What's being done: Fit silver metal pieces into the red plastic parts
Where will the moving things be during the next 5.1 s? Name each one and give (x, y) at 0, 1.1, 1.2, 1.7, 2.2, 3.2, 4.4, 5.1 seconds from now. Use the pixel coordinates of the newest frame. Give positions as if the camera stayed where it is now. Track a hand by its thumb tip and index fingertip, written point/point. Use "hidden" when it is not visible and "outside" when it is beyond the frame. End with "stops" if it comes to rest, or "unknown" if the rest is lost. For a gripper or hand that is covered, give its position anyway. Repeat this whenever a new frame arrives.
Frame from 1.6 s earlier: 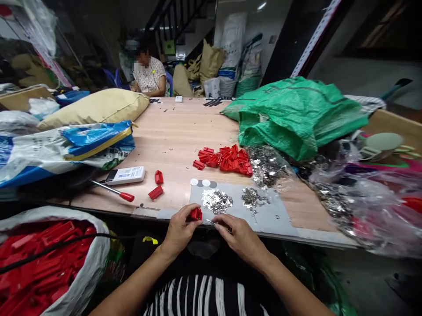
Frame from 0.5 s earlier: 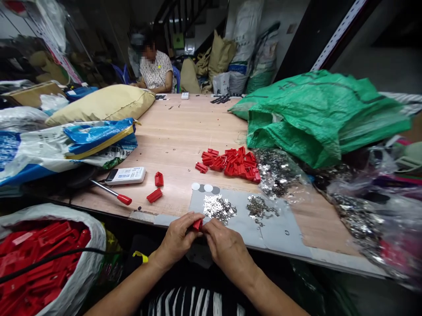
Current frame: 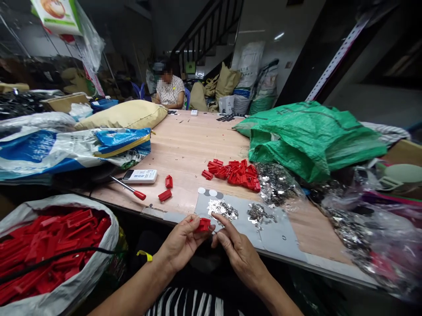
red plastic housing: (204, 226) (209, 226) (206, 226) (173, 196) stops
red plastic housing: (207, 175) (207, 175) (207, 175) (207, 175) (207, 174) (201, 241) (210, 233) (209, 234)
small yellow-handled pick tool: hidden hidden hidden hidden hidden hidden (286, 238) (251, 235)
left hand: (201, 218)/(201, 221) (203, 221)/(200, 228) (203, 221)/(199, 227) (180, 208)/(171, 195) (182, 215)/(174, 203) (213, 234)/(205, 230) (215, 241)/(208, 225) (215, 241)/(214, 224)
right hand: (219, 232)/(212, 216) (211, 230)/(208, 220) (210, 230)/(207, 218) (214, 201)/(211, 195) (207, 182)/(203, 178) (269, 225)/(267, 222) (271, 229)/(269, 231) (221, 234)/(216, 237)

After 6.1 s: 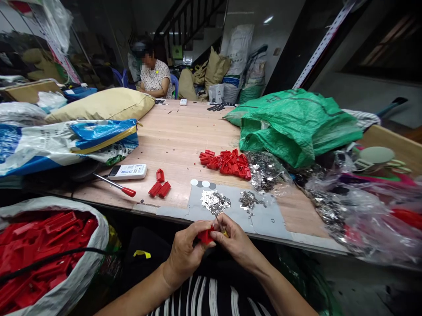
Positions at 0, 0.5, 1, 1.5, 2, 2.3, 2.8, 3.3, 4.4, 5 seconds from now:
red plastic housing: (206, 236) (196, 221) (190, 217) (191, 217) (195, 214) (197, 215) (199, 216) (196, 211) (199, 213) (199, 214)
small yellow-handled pick tool: (224, 231) (258, 222) hidden hidden hidden hidden hidden hidden hidden hidden
left hand: (212, 241)/(213, 224) (201, 226)/(197, 214) (197, 222)/(192, 210) (198, 221)/(193, 210) (197, 216)/(194, 198) (198, 216)/(197, 199) (201, 218)/(200, 201) (201, 218)/(203, 205) (201, 218)/(206, 206) (201, 221)/(206, 210)
right hand: (211, 229)/(218, 231) (245, 220)/(245, 219) (227, 215)/(222, 215) (223, 213)/(221, 215) (219, 212)/(217, 216) (207, 216)/(205, 221) (210, 221)/(211, 221) (216, 220)/(209, 214) (210, 221)/(205, 222) (210, 222)/(205, 221)

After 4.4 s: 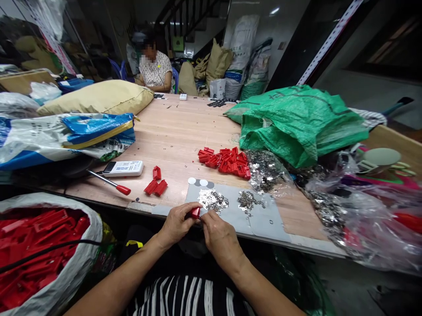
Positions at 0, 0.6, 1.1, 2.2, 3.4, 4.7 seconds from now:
red plastic housing: (195, 212) (195, 214) (195, 214) (190, 218) (167, 189) (168, 189)
left hand: (197, 218)/(203, 206) (198, 221)/(203, 210) (198, 221)/(205, 207) (186, 209)/(187, 211) (170, 200)/(161, 184) (196, 206)/(191, 191)
right hand: (207, 221)/(201, 222) (207, 222)/(201, 221) (207, 222)/(199, 220) (199, 221)/(191, 211) (220, 182)/(218, 173) (202, 208)/(196, 186)

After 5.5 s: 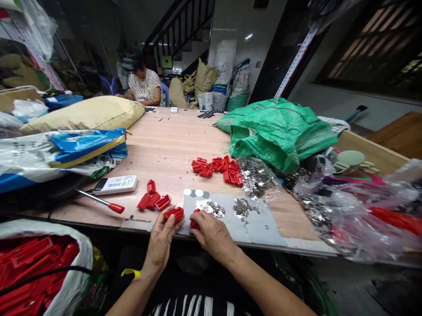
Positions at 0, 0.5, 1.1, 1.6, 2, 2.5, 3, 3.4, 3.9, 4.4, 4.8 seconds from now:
red plastic housing: (174, 215) (184, 225) (191, 231) (196, 226) (197, 229) (198, 234) (200, 237) (202, 240) (205, 247) (211, 245) (196, 236)
red plastic housing: (195, 219) (226, 186) stops
small yellow-handled pick tool: hidden hidden hidden (259, 220) (235, 226) hidden hidden hidden (223, 231) (230, 242) (229, 222)
left hand: (173, 214)/(174, 206) (176, 220)/(180, 212) (196, 232)/(190, 218) (199, 232)/(194, 217) (201, 234)/(199, 219) (195, 228)/(201, 223) (197, 229)/(200, 225) (200, 231)/(204, 230) (204, 238)/(206, 235) (218, 260)/(217, 238) (200, 239)/(200, 228)
right hand: (194, 230)/(190, 222) (226, 192)/(222, 187) (245, 219)/(242, 220) (249, 216)/(249, 218) (223, 227)/(221, 229) (212, 225)/(207, 224) (214, 228)/(209, 232) (212, 230)/(208, 235) (211, 237)/(216, 237) (217, 243)/(225, 246) (223, 221)/(221, 219)

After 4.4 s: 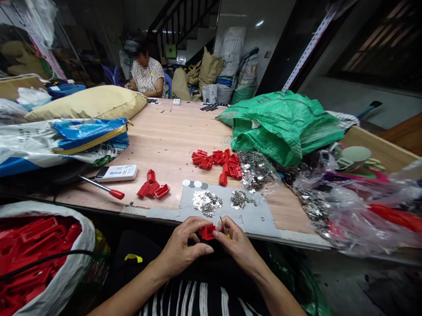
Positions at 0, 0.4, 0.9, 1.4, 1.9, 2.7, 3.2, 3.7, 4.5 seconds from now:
red plastic housing: (206, 232) (193, 223) (190, 215) (190, 217) (192, 218) (190, 214) stops
small yellow-handled pick tool: (225, 230) (226, 212) hidden hidden hidden hidden hidden hidden hidden
left hand: (212, 245)/(213, 225) (196, 226)/(197, 215) (192, 216)/(191, 200) (192, 215)/(193, 200) (194, 218)/(194, 201) (195, 221)/(198, 209) stops
right hand: (212, 230)/(220, 234) (220, 211)/(218, 209) (217, 205)/(217, 207) (200, 215)/(202, 220) (203, 223)/(200, 224) (206, 222)/(199, 221) (205, 222)/(200, 224) (203, 220)/(199, 223) (200, 221)/(194, 220)

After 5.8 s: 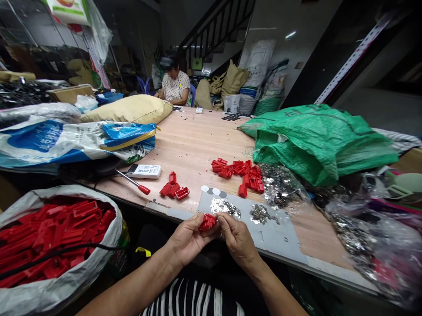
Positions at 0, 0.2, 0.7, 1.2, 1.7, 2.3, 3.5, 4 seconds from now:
red plastic housing: (208, 223) (205, 221) (191, 207) (185, 197) stops
red plastic housing: (243, 190) (243, 190) (243, 190) (244, 189) (214, 222) (216, 217) (214, 230) (215, 233)
small yellow-handled pick tool: hidden hidden hidden hidden (242, 234) (287, 225) hidden hidden
left hand: (203, 213)/(210, 215) (202, 212)/(208, 214) (196, 207)/(193, 202) (192, 207)/(184, 192) (216, 231)/(216, 215) (215, 223)/(213, 209) (211, 216)/(218, 224) (212, 220)/(218, 221)
right hand: (219, 217)/(209, 221) (210, 223)/(208, 220) (228, 210)/(226, 202) (239, 202)/(236, 194) (229, 233)/(225, 219) (281, 223)/(280, 226) (226, 223)/(220, 225) (225, 228)/(217, 227)

